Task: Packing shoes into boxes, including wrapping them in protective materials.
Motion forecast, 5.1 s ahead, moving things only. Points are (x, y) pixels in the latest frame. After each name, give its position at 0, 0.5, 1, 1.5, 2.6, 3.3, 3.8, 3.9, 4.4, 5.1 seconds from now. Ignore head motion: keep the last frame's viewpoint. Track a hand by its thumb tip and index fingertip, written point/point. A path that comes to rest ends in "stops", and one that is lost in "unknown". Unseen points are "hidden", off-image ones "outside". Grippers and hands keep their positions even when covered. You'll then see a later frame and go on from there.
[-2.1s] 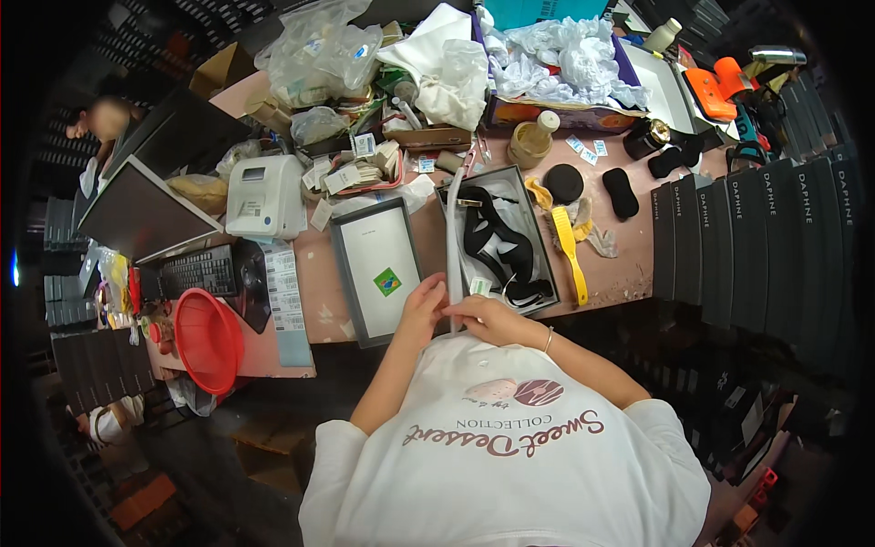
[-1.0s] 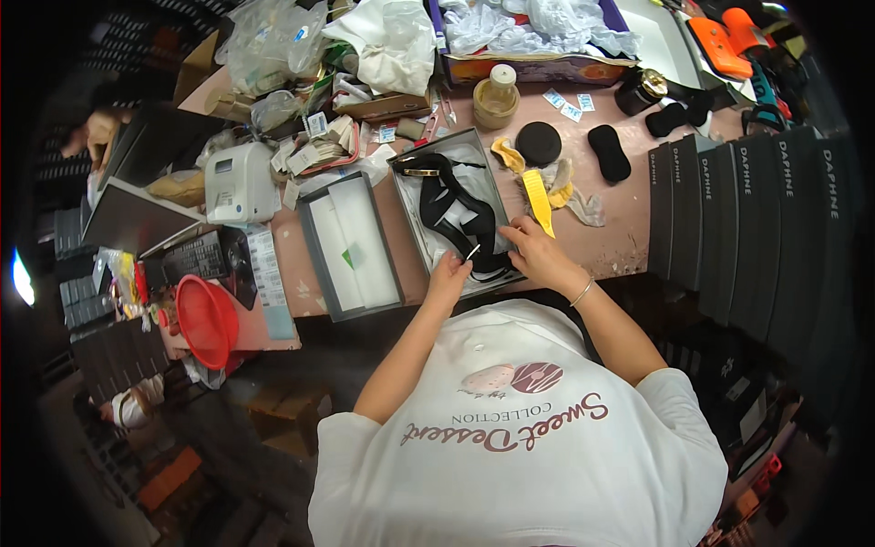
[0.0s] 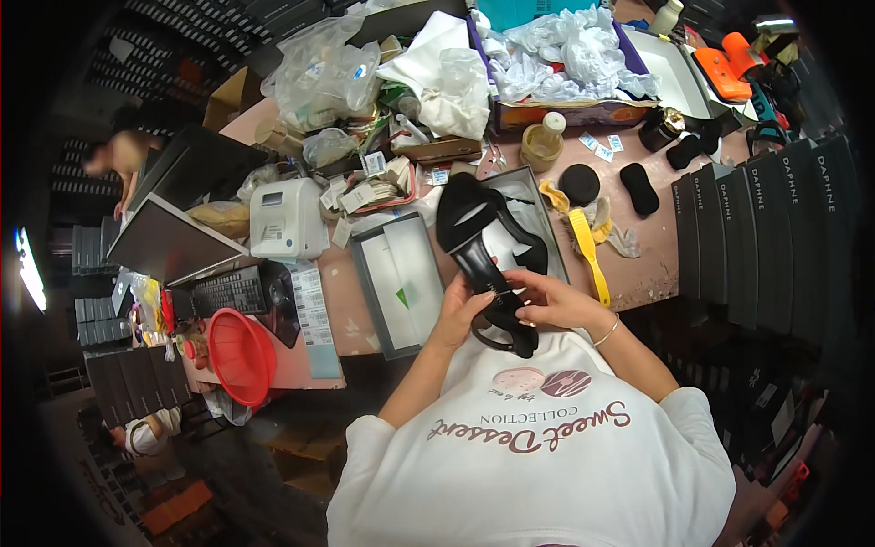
black high-heeled sandal: (481, 267) (490, 285) (494, 292) (470, 291) (431, 285) (441, 302) (500, 312) (514, 316) (440, 303) (415, 277)
black oval sponge: (638, 189) (638, 189) (638, 189) (638, 189) (638, 189) (609, 170) (509, 318) (481, 217) (567, 246) (590, 258)
left hand: (485, 286)/(491, 264) (491, 285)/(494, 276) (495, 302)/(502, 298) (471, 300)/(483, 294) (431, 285)/(445, 272) (435, 282)/(445, 277) (527, 317)/(532, 348) (537, 318)/(539, 357) (420, 269)/(434, 261) (520, 222)/(500, 224)
right hand: (518, 315)/(501, 280) (497, 260)/(480, 214) (514, 288)/(491, 272) (536, 120)/(532, 89) (568, 270)/(566, 255) (610, 185)/(611, 163) (520, 294)/(501, 275) (496, 242)/(488, 227) (569, 234)/(561, 223) (591, 253)/(589, 238)

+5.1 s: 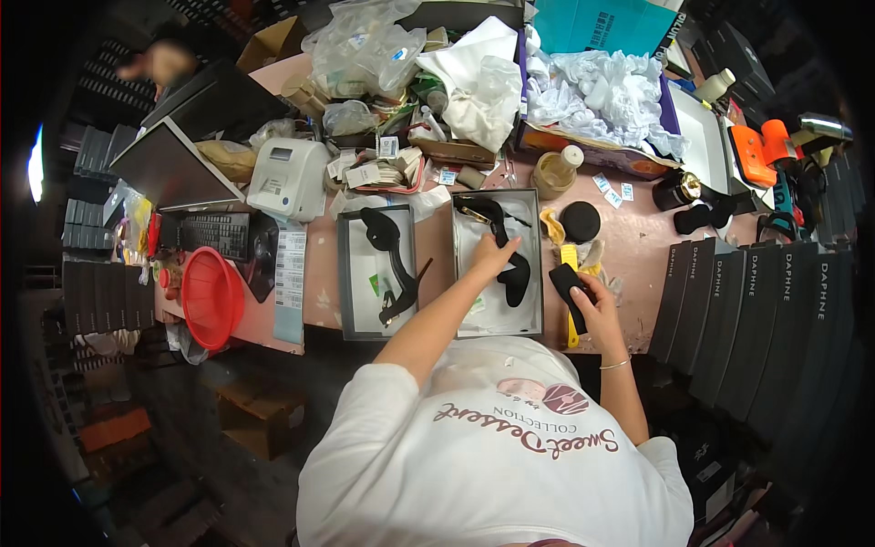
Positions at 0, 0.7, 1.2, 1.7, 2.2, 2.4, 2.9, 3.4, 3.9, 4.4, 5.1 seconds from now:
black high-heeled sandal: (502, 242) (499, 252) (487, 274) (478, 261) (487, 289) (505, 288) (490, 295) (534, 270) (533, 299) (519, 292) (520, 268)
black oval sponge: (570, 295) (527, 315) (588, 293) (556, 307) (516, 323) (523, 299) (509, 282) (616, 253) (613, 266) stops
left hand: (513, 241)/(493, 237) (502, 230)/(510, 254) (486, 239)/(502, 240) (467, 225)/(486, 221) (488, 274)/(507, 258) (512, 304)/(523, 286) (489, 282)/(503, 280) (512, 311)/(503, 283) (500, 335)/(494, 293) (504, 319)/(509, 285) (466, 289)/(468, 279)
right hand: (573, 290)/(574, 276) (527, 317)/(524, 295) (586, 294)/(590, 270) (498, 312)/(497, 299) (535, 324)/(529, 307) (558, 300)/(549, 279) (516, 306)/(511, 284) (595, 251)/(611, 227) (527, 310)/(526, 269) (525, 309)/(537, 282) (513, 320)/(543, 305)

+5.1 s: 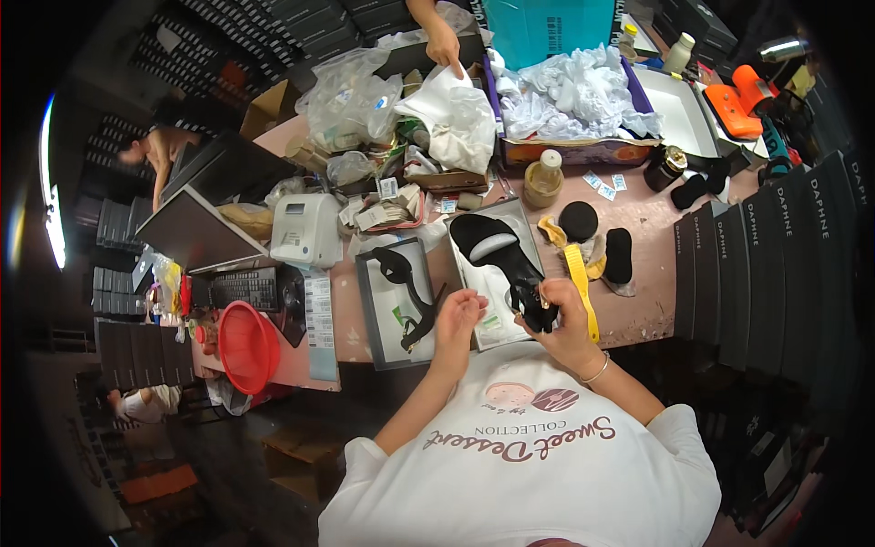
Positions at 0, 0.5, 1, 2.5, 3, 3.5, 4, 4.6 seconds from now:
black high-heeled sandal: (510, 267) (501, 303) (472, 326) (492, 347) (491, 306) (497, 323) (451, 297) (545, 261)
yellow brush: (580, 284) (580, 284) (580, 284) (521, 264) (559, 275) stops
left hand: (474, 300)/(476, 291) (484, 276)/(501, 265) (478, 264)/(487, 270) (505, 326)/(506, 293) (484, 276)/(469, 248) (481, 299)/(466, 277) (440, 280)/(404, 263) (517, 268)/(515, 252)
right hand: (521, 320)/(543, 299) (514, 287)/(514, 253) (544, 300)/(555, 261) (544, 296)/(540, 265) (502, 299)/(507, 261) (506, 295)/(503, 273) (467, 350)/(465, 290) (511, 322)/(507, 291)

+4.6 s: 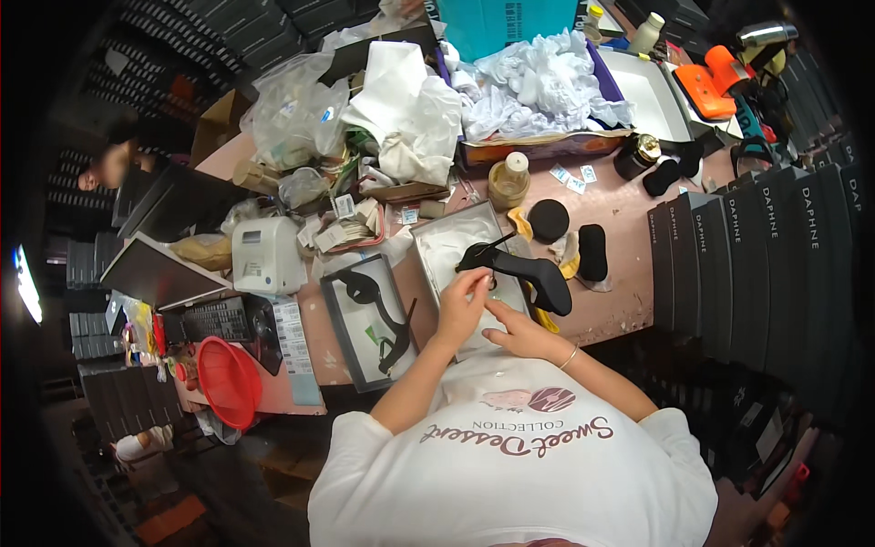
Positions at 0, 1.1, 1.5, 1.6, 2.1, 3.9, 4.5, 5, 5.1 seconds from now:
black high-heeled sandal: (517, 269) (581, 327) (608, 313) (581, 314) (571, 314) (547, 329) (573, 343) (448, 274) (466, 313)
white translucent shoe bag: (451, 257) (451, 257) (475, 280) (479, 277) (434, 226) (519, 298) (552, 330) (443, 288) (455, 331)
left hand: (488, 281)/(484, 263) (550, 350)/(552, 323) (466, 244)/(461, 233) (466, 249)/(464, 245) (385, 250)/(373, 254) (540, 359)/(556, 346) (560, 403)/(579, 374) (424, 327)/(404, 270) (434, 340)/(432, 282)
right hand: (487, 336)/(479, 304) (573, 328)/(563, 306) (583, 349)/(571, 324) (564, 364)/(556, 337) (571, 372)/(555, 326) (541, 328)/(521, 306) (536, 316)/(538, 288) (541, 344)/(520, 325) (541, 315)/(521, 301)

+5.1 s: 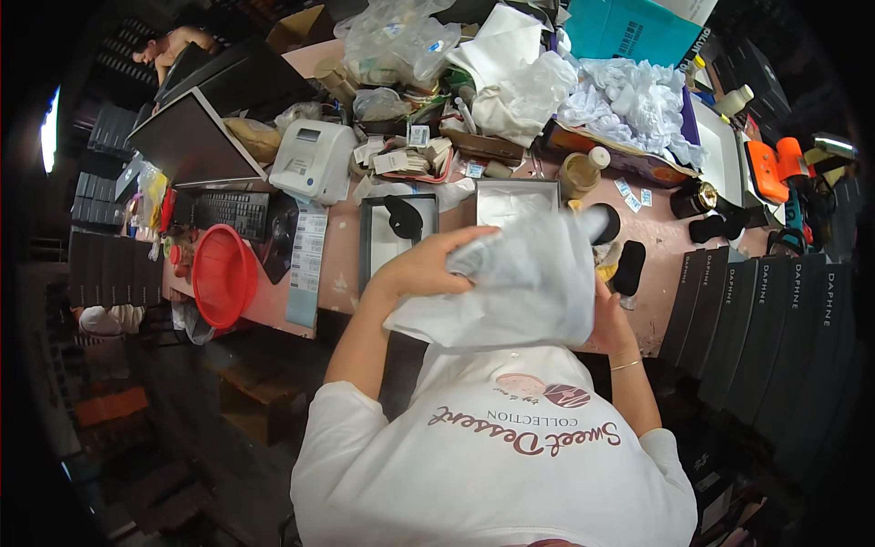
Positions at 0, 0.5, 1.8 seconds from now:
black high-heeled sandal: (407, 228) (407, 228) (485, 253)
black high-heeled sandal: (513, 273) (524, 249) hidden
white translucent shoe bag: (506, 283) (521, 240) (522, 231)
left hand: (477, 289)/(491, 232) (516, 241)/(492, 215) (486, 266)/(486, 256)
right hand: (581, 299)/(561, 282) (531, 260)/(533, 247) (494, 301)/(500, 253)

